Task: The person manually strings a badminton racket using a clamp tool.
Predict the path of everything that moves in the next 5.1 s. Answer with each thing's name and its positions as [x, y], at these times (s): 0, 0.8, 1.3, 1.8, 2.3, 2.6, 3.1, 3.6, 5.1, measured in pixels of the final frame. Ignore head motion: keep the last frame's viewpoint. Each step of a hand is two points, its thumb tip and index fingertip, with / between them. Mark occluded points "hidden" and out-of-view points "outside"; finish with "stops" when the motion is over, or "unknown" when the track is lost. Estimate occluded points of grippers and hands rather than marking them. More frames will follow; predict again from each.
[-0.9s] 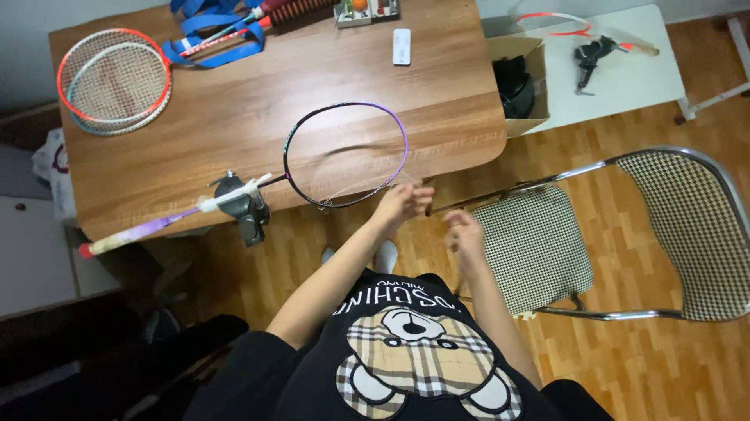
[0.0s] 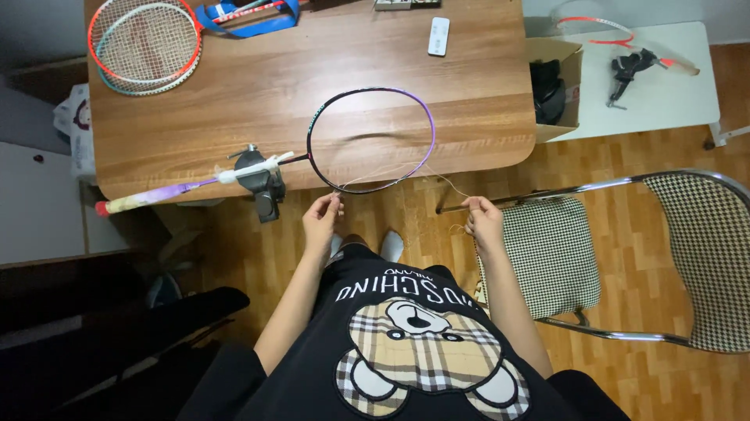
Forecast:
thin pale racket string: [422, 177] [420, 157] [418, 158] [411, 160] [403, 157] [455, 163] [452, 180] [445, 174] [448, 180]
left hand: [337, 200]/[339, 196] [330, 189]/[338, 193] [307, 192]/[313, 202] [350, 220]/[355, 223] [340, 213]/[356, 220] [335, 198]/[343, 194] [450, 199]/[439, 191] [431, 185]/[435, 189] [461, 215]/[469, 215]
right hand: [472, 198]/[464, 205] [460, 198]/[451, 206] [468, 192]/[459, 200] [456, 194]/[458, 194] [431, 167]/[424, 170] [526, 187]/[534, 189] [632, 296]/[623, 306] [592, 272]/[589, 272] [576, 266]/[570, 266]

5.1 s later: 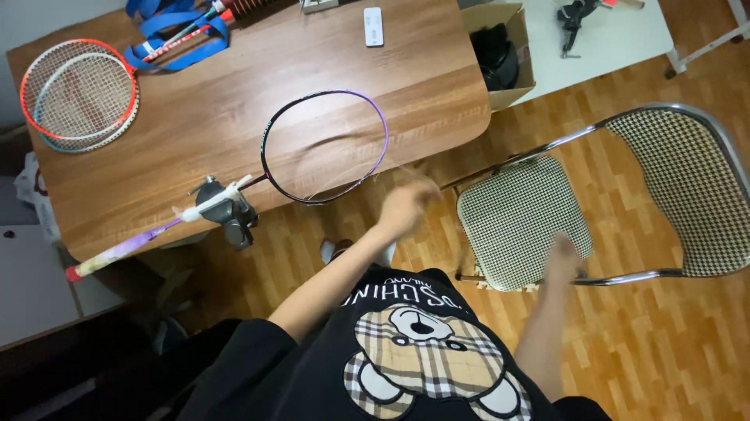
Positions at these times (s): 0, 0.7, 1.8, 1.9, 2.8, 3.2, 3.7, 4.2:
thin pale racket string: [416, 173] [425, 180] [420, 183] [430, 188] [448, 168] [424, 176] [417, 197] [423, 205]
left hand: [431, 207]/[440, 205] [417, 202]/[417, 183] [440, 227]/[434, 224] [461, 225]/[457, 221] [451, 239]/[453, 228] [425, 208]/[438, 196] [434, 228]/[441, 217] [459, 252]/[474, 259]
right hand: [556, 236]/[552, 236] [610, 249]/[613, 260] [471, 187]/[473, 185] [502, 192]/[505, 191] [554, 204]/[563, 191] [512, 218]/[497, 221] [547, 204]/[555, 211] [484, 214]/[462, 221]

